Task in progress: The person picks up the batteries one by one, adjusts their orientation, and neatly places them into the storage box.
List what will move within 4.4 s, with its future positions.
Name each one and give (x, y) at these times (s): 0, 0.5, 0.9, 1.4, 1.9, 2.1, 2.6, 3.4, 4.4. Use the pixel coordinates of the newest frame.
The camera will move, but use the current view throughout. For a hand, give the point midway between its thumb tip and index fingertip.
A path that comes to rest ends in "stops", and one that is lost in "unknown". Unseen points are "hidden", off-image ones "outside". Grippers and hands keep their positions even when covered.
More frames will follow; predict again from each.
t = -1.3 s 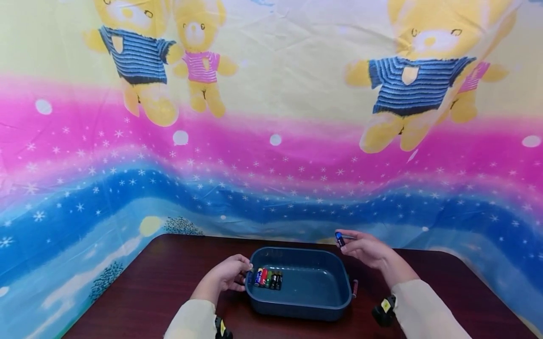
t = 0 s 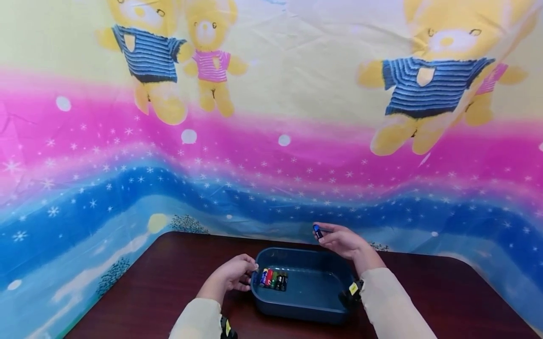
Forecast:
blue and black battery: (318, 233) (313, 236) (309, 244) (303, 258) (300, 272) (298, 277) (292, 279) (290, 282) (290, 283)
right hand: (322, 233) (315, 237) (310, 244) (306, 260) (302, 274) (300, 279) (295, 281) (294, 279) (367, 259)

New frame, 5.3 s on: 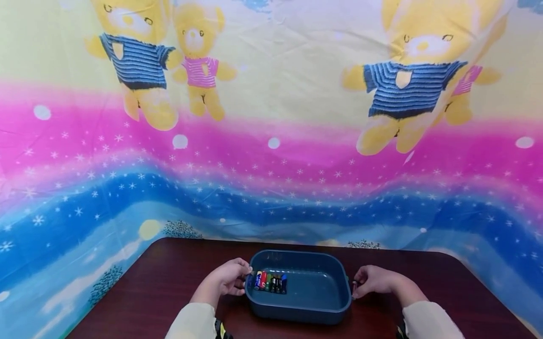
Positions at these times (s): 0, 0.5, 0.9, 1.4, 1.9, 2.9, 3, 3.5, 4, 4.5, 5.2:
pink battery: (355, 287) (354, 286) (353, 278) (354, 264) (350, 253) (329, 236) (327, 235) (319, 232) (313, 231) (309, 232) (305, 234)
right hand: (360, 289) (359, 292) (357, 281) (356, 264) (355, 253) (333, 236) (331, 236) (323, 231) (316, 231) (313, 232) (308, 233)

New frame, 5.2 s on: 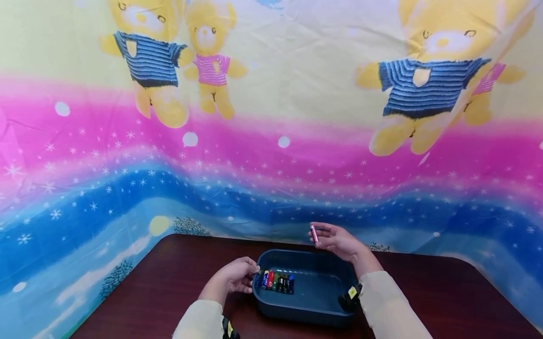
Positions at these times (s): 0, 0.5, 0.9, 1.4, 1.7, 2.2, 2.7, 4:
pink battery: (314, 234) (310, 238) (310, 242) (305, 256) (304, 262) (303, 272) (301, 280) (298, 283)
right hand: (317, 234) (313, 238) (311, 241) (307, 256) (306, 261) (306, 272) (304, 282) (301, 284)

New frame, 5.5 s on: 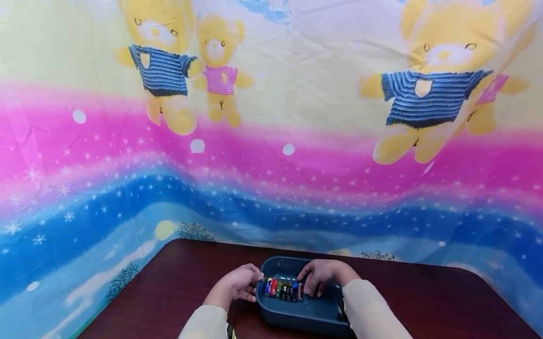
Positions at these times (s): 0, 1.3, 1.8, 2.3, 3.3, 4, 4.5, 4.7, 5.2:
pink battery: (300, 291) (288, 301) stops
dark teal storage box: (308, 295) (308, 295) (308, 295) (308, 295) (303, 295) (295, 293) (292, 292) (289, 292) (287, 291)
left hand: (264, 278) (264, 278) (264, 278) (264, 278) (258, 277) (251, 276) (248, 275) stops
right hand: (305, 286) (315, 270) (323, 265) (333, 260) (361, 269) (364, 295) (362, 298) stops

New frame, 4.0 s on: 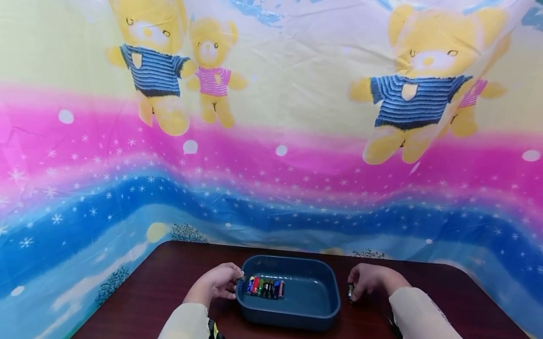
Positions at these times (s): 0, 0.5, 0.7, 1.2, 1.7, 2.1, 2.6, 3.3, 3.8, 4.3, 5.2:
green and silver battery: (350, 292) (351, 291) (351, 291) (351, 290) (350, 289) (349, 288) (349, 277) (341, 264) (338, 261) (332, 259) (318, 254)

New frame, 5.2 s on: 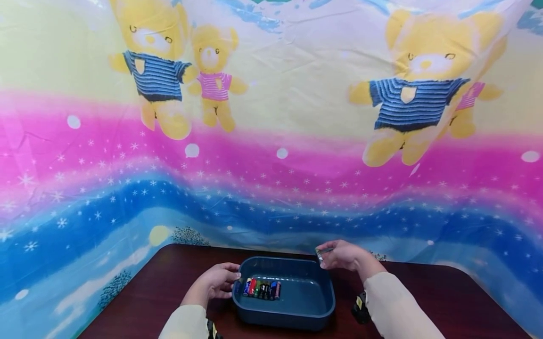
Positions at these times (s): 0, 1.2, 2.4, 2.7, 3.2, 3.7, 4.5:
green and silver battery: (320, 256) (319, 252) (321, 256) (320, 255) (318, 262) (323, 270) (321, 284)
dark teal storage box: (284, 292) (305, 295) (320, 295) stops
left hand: (243, 273) (261, 275) (275, 276) stops
right hand: (323, 259) (321, 255) (323, 257) (322, 257) (321, 265) (325, 272) (323, 284)

